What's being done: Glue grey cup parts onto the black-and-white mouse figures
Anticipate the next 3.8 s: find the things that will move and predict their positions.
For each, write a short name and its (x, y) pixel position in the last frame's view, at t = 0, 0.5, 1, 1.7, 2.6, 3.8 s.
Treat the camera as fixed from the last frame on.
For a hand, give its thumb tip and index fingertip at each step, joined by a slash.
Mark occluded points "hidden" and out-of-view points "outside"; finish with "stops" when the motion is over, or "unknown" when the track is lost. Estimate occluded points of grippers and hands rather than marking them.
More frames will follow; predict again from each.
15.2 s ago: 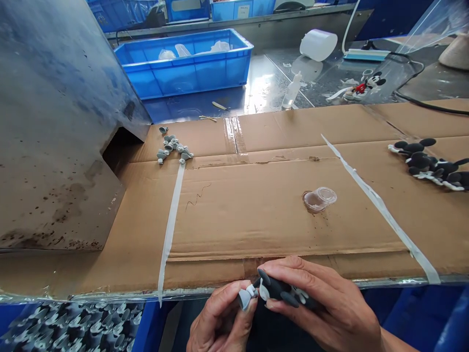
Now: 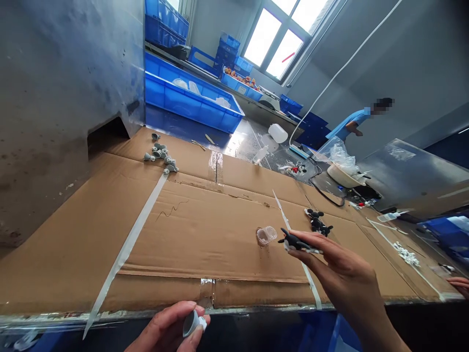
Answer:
black-and-white mouse figure: (297, 242) (253, 295) (234, 302) (227, 298) (222, 301) (222, 307)
right hand: (291, 247)/(286, 234) (253, 302)/(247, 278) (228, 312)/(224, 289) (226, 306)/(219, 287) (218, 307)/(212, 290) (215, 318)/(211, 294)

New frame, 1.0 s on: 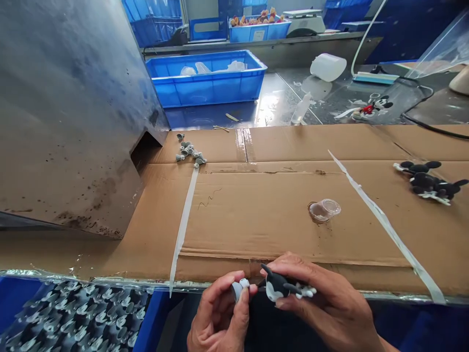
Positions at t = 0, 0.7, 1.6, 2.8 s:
black-and-white mouse figure: (283, 286) (275, 282) (270, 284) (273, 288)
left hand: (253, 284)/(238, 278) (254, 285)/(237, 276) (254, 289)/(240, 279) (252, 297)/(240, 284)
right hand: (278, 296)/(270, 273) (275, 289)/(264, 270) (266, 289)/(258, 273) (269, 297)/(259, 276)

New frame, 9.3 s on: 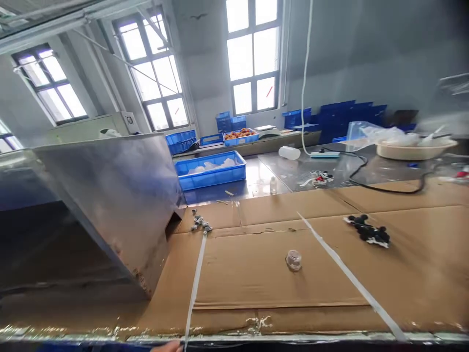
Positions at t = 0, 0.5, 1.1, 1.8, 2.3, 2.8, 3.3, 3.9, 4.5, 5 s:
translucent glue bottle: (273, 185) (273, 185) (269, 197) (260, 220) (285, 241) (297, 241) (298, 241) (290, 241) (276, 243) (264, 226)

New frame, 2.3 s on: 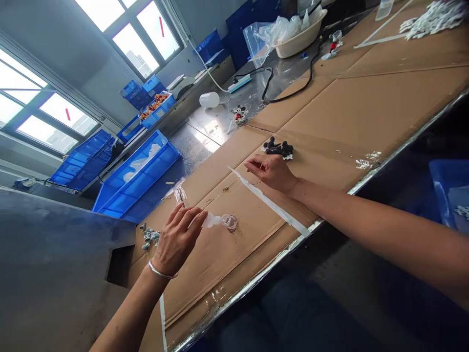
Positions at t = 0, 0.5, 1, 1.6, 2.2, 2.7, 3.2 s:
translucent glue bottle: (205, 221) (210, 217) (210, 217) (208, 219) (207, 222) (196, 209) (186, 163)
left hand: (200, 222)/(207, 213) (202, 216)/(210, 210) (203, 216)/(211, 209) (200, 219)/(206, 211) (204, 225)/(205, 216) (201, 211)/(196, 203) (187, 158)/(186, 158)

